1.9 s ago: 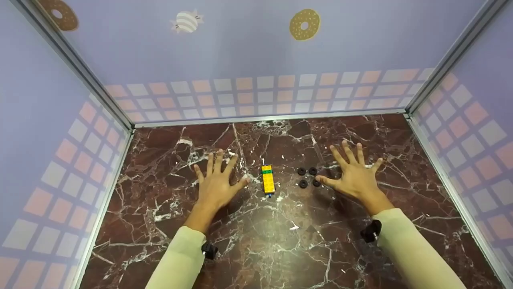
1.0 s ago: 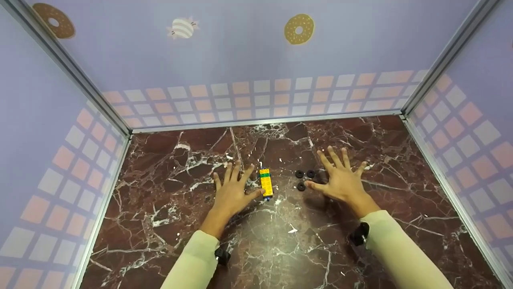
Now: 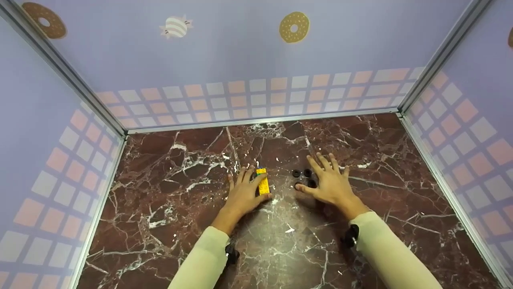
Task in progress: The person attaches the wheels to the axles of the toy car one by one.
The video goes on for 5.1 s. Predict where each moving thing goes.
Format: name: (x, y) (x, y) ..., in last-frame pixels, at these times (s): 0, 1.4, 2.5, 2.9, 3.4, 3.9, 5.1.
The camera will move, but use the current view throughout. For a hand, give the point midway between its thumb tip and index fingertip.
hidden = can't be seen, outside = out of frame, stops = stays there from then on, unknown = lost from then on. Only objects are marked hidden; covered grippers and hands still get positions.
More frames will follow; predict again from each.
left hand: (267, 180) (268, 178) (263, 170) (264, 169) (267, 171) stops
right hand: (300, 167) (307, 168) (308, 168) (305, 169) (299, 175) (293, 182) (293, 179)

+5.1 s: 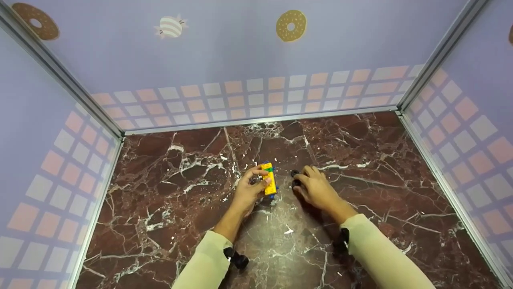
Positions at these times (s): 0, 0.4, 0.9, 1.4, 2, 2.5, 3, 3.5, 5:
small black wheel: (296, 183) (291, 177) (285, 170) (281, 170) (281, 169) (280, 170) (280, 171) (278, 172) (274, 169)
right hand: (291, 179) (287, 174) (279, 168) (276, 167) (276, 166) (275, 166) (274, 167) (273, 168) (270, 166)

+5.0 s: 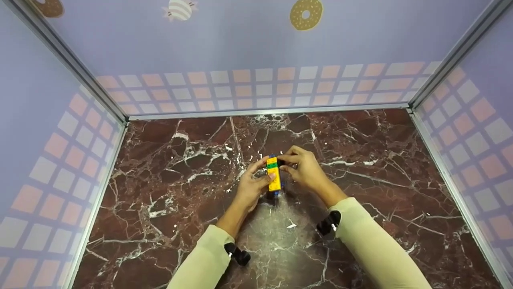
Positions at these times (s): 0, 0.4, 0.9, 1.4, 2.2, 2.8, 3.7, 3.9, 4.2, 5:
right hand: (276, 159) (275, 158) (275, 157) (275, 157) (275, 156) (277, 154) (289, 163) (296, 167) (304, 170) (310, 176)

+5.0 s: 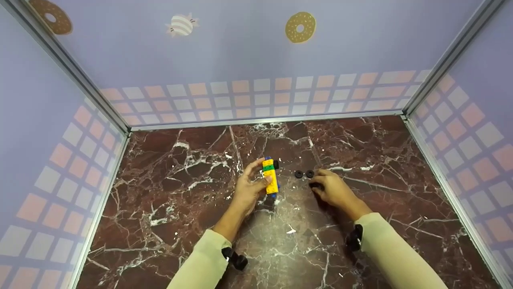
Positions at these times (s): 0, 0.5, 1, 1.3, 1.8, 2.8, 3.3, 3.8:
small black wheel: (313, 185) (314, 185) (314, 184) (314, 183) (312, 182) (303, 178) (296, 176) (290, 178)
right hand: (308, 182) (309, 182) (309, 181) (309, 180) (307, 178) (297, 175) (291, 174) (285, 176)

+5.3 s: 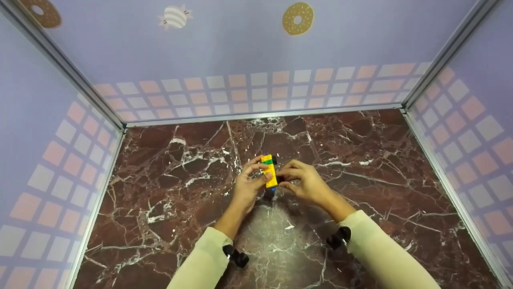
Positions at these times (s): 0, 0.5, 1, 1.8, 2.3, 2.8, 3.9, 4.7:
right hand: (276, 178) (275, 177) (276, 175) (276, 175) (275, 175) (276, 176) (276, 175) (277, 165)

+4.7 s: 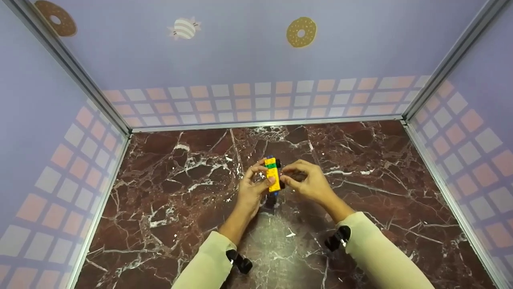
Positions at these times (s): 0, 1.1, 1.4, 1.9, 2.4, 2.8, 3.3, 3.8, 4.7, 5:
small black wheel: (282, 185) (284, 188) (283, 189) (283, 189) (281, 191) (275, 191) (270, 188) hidden hidden hidden
left hand: (269, 172) (271, 171) (269, 171) (267, 168) (265, 168) (262, 165) (258, 165) (258, 160) (261, 158) (263, 159)
right hand: (279, 172) (272, 159) (270, 160) (272, 160) (275, 160) (278, 162) (280, 164) (276, 174) (271, 182) (270, 184)

